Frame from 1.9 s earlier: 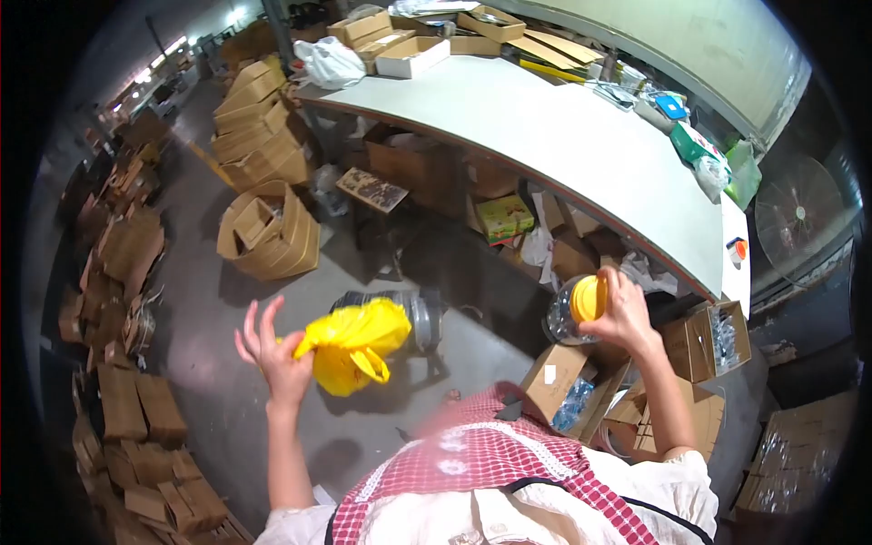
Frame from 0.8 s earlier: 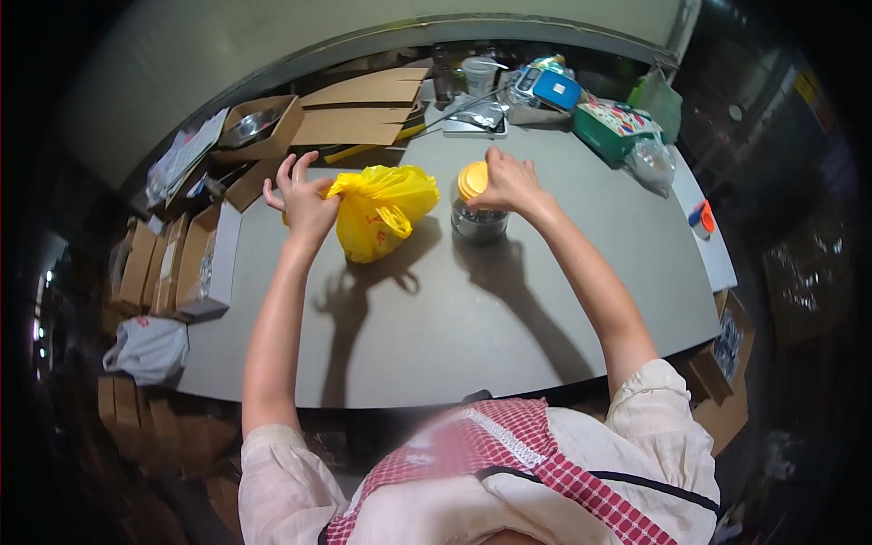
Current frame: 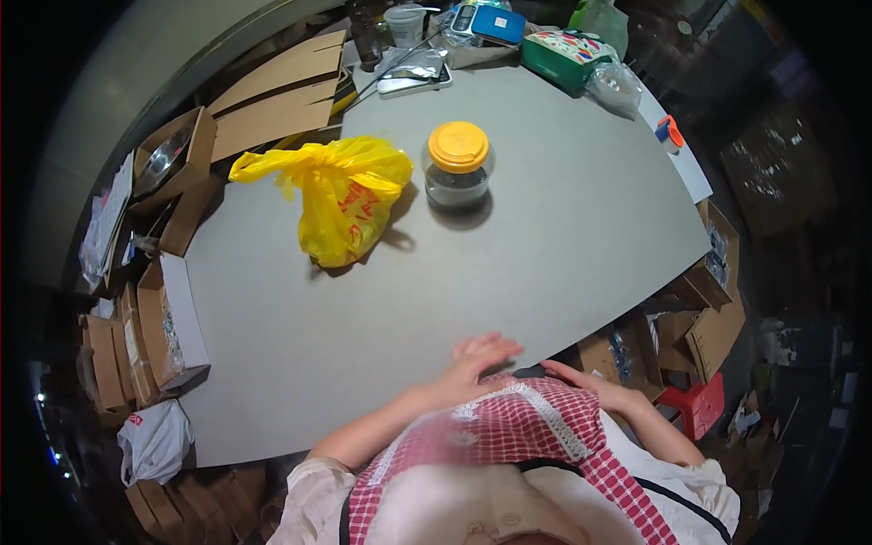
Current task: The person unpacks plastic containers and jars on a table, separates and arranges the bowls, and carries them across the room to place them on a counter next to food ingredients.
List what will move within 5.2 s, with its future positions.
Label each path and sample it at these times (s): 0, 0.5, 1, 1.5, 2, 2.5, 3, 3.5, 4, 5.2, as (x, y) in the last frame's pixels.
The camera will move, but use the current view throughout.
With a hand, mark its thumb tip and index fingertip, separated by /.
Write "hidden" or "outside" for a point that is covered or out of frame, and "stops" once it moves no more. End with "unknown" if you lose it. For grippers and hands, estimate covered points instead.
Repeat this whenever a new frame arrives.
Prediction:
clear plastic bag of bowls: (614, 89) (614, 89) (608, 93) (608, 108) (618, 122) (622, 136) (612, 139) (640, 151) (632, 143) (616, 149)
clear tray of colorful food balls: hidden hidden (612, 92) (604, 104) (614, 120) (622, 133) (614, 138) (625, 136) (638, 135) (625, 142)
left hand: (509, 378)/(515, 339) (556, 343)/(554, 314) (558, 243)/(548, 222) (591, 186)/(592, 177) (592, 169)/(584, 136) (608, 138)/(612, 125) (575, 91)/(572, 90) (641, 126)/(645, 109) (622, 106)/(623, 96) (618, 139)/(624, 124)
right hand: (556, 394)/(544, 368) (664, 363)/(643, 346) (627, 78)/(627, 74) (623, 100)/(631, 102) (629, 101)/(633, 101) (634, 116)/(636, 115) (656, 140)/(654, 141) (657, 146)/(654, 143) (661, 167)/(661, 161) (630, 147)/(636, 154)

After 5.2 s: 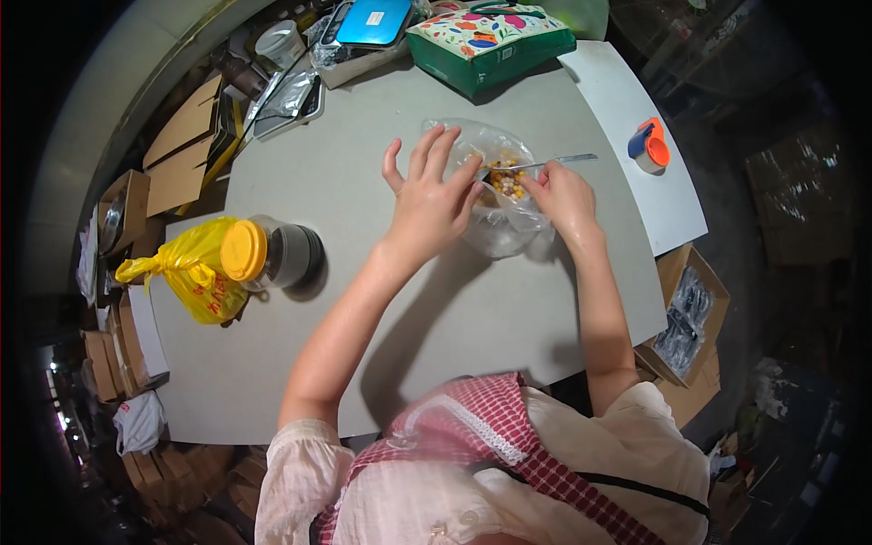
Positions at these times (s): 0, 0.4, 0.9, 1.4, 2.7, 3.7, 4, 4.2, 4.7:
clear plastic bag of bowls: (493, 191) (484, 190) (476, 194) (496, 200) (511, 200) (474, 207) stops
clear tray of colorful food balls: (505, 181) (498, 181) (494, 187) (510, 196) (539, 184) (574, 212) (578, 219) stops
metal spoon: (534, 165) (529, 161) (527, 152) (543, 166) (571, 169) (599, 219) (606, 215) (617, 224) (606, 232)
left hand: (472, 188)/(483, 163) (447, 219)/(456, 183) (445, 257)/(433, 219) (469, 242)/(451, 215) (486, 247)/(516, 213) (476, 294)/(517, 272) (488, 287)/(520, 266) (480, 288)/(514, 268) (475, 288)/(508, 268)
right hand: (530, 181)/(544, 189) (535, 182)/(543, 181) (535, 178)/(537, 163) (543, 187)/(555, 181) (588, 174)/(585, 169) (616, 249)/(612, 239) (622, 241)/(625, 228) (638, 247)/(641, 235) (612, 259)/(614, 244)

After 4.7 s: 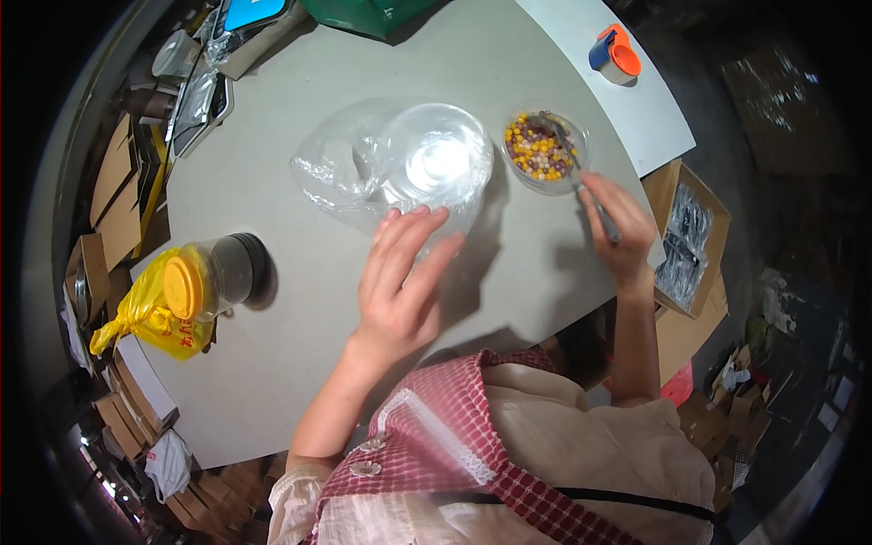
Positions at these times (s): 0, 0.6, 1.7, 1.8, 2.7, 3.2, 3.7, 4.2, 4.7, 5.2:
clear plastic bag of bowls: (395, 163) (395, 163) (394, 167) (394, 166) (389, 142) (400, 137) (377, 145) (376, 180) (365, 206) (359, 214)
metal spoon: (575, 163) (532, 217) (444, 355) stops
clear plastic bowl: hidden hidden hidden hidden hidden (419, 159) (351, 180) (390, 337) (394, 407) (424, 319)
clear plastic bowl: hidden hidden hidden hidden hidden (423, 164) (352, 186) (397, 347) (399, 413) (428, 324)
left hand: (420, 264)/(451, 236) (453, 297)/(483, 268) (415, 301)/(429, 277) (416, 300)/(429, 276) (411, 233)/(406, 178) (395, 223)/(396, 170) (371, 179)/(363, 142) (347, 225)/(351, 201) (359, 282)/(365, 250) (383, 305)/(390, 274)
right hand: (588, 194)/(588, 176) (572, 201)/(541, 176) (439, 171)/(425, 164) (440, 168)/(425, 163) (439, 132)/(440, 104) (441, 116)/(454, 86) (424, 160)/(453, 124) (438, 313)/(419, 326) (439, 378)/(422, 382) (445, 308)/(386, 277)

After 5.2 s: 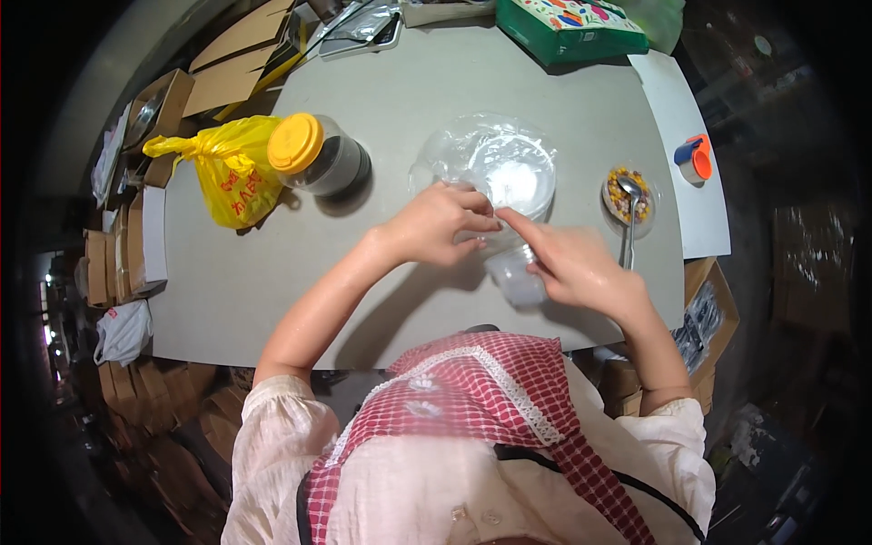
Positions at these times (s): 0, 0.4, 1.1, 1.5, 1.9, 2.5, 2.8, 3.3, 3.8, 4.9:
clear plastic bag of bowls: (490, 173) (495, 188) (495, 168) (495, 172) (503, 173) (460, 38) (453, 43) stops
clear plastic bowl: (518, 268) (527, 265) (561, 240) (560, 244) (565, 243) (507, 160) (452, 164) (369, 221) (385, 227) (412, 222)
clear plastic bowl: (519, 274) (528, 270) (562, 245) (561, 250) (566, 249) (507, 165) (453, 168) (371, 226) (386, 231) (412, 223)
shallow clear plastic lid insert: hidden hidden hidden hidden hidden hidden hidden (368, 217) (384, 221) (414, 221)
left hand: (480, 248)/(498, 226) (473, 205)/(484, 194) (492, 179)/(489, 167) (487, 173)/(491, 169) (493, 212)/(502, 200) (445, 66)/(463, 49) (414, 116)/(415, 85) (357, 269)/(361, 242) (369, 240)/(367, 224) (395, 250)/(377, 224)
right hand: (537, 268)/(507, 221) (546, 260)/(535, 251) (581, 231)/(571, 215) (579, 236)/(573, 220) (585, 241)/(578, 227) (526, 156)/(524, 140) (478, 185)/(478, 176) (399, 274)/(392, 270) (395, 255)/(394, 248) outside

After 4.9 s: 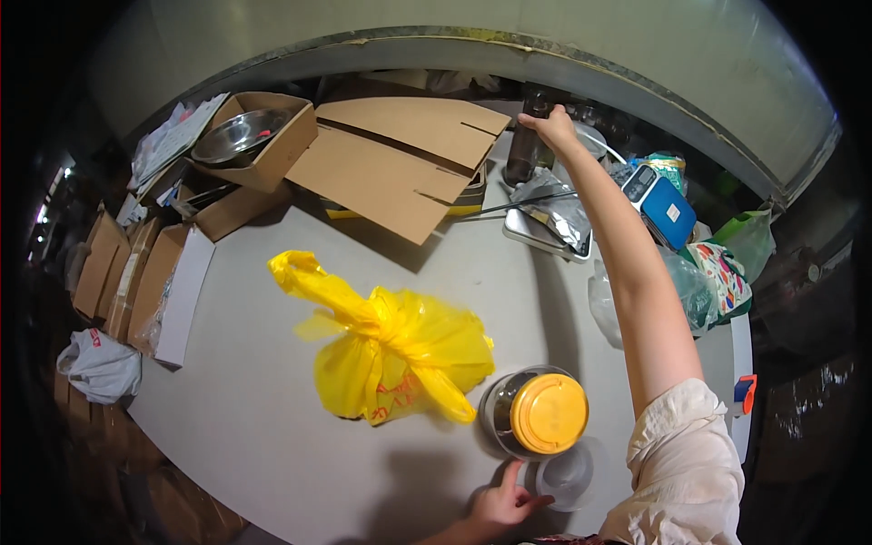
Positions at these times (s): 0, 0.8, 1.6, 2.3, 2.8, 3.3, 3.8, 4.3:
clear plastic bowl: (568, 474) (571, 463) (570, 457) (558, 473) (562, 471) (566, 466) (564, 455) (497, 477)
clear plastic bowl: (568, 476) (570, 461) (567, 452) (548, 460) (552, 455) (556, 450) (551, 444) (557, 441)
shallow clear plastic lid insert: (571, 474) (576, 472) (577, 468) (572, 491) (577, 492) (637, 454) (632, 463) (649, 474)
translucent brown water bottle: (526, 143) (577, 183) (502, 215) stops
dark bottle cap with loop: (540, 102) (604, 130) (517, 170) (517, 170) hidden hidden hidden hidden
left hand: (548, 499)/(520, 461) (548, 479)/(531, 447) (545, 470)/(540, 437) (528, 478)/(525, 443) (534, 474)/(522, 445) (538, 469)/(511, 460) (530, 456)/(519, 447) (450, 467)/(454, 451)
right hand: (518, 119)/(551, 111) (577, 140)/(600, 135) (564, 266)/(578, 235) (589, 449)/(591, 433) (599, 449)/(597, 436) (661, 421)/(660, 411) (646, 441)/(663, 425) (637, 453)/(639, 442)

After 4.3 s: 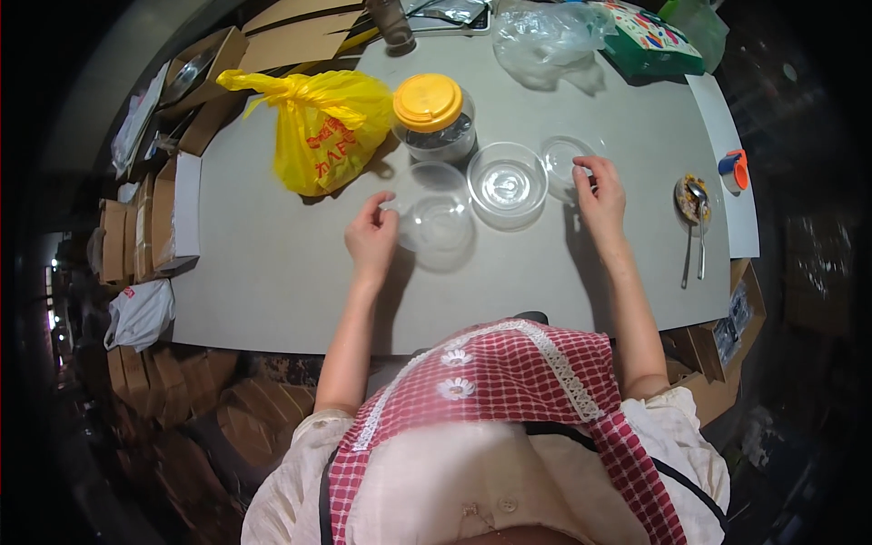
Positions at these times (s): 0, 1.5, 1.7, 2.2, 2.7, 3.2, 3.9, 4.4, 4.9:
shallow clear plastic lid insert: (572, 163) (566, 183) stops
translucent brown water bottle: (391, 22) (411, 142) (406, 183) (404, 241) (384, 280) (368, 262) (366, 254) (366, 252) (394, 241)
dark bottle cap with loop: hidden (424, 57) (427, 103) (444, 193) (476, 167) (528, 162) (502, 171) (501, 170) (448, 183)
left hand: (391, 211)/(392, 198) (415, 183)/(327, 148) (416, 246)/(356, 184) (411, 289)/(383, 228) (388, 306)/(404, 263) (384, 282)/(365, 240) (383, 277)/(366, 233) (379, 277)/(361, 228) (406, 282)/(393, 217)
right hand: (575, 168)/(576, 159) (333, 111)/(368, 56) (347, 176)/(382, 132) (427, 245)/(422, 193) (491, 201)/(461, 193) (541, 194)/(518, 172) (511, 205)/(481, 173) (509, 205)/(478, 169) (463, 220)/(422, 181)

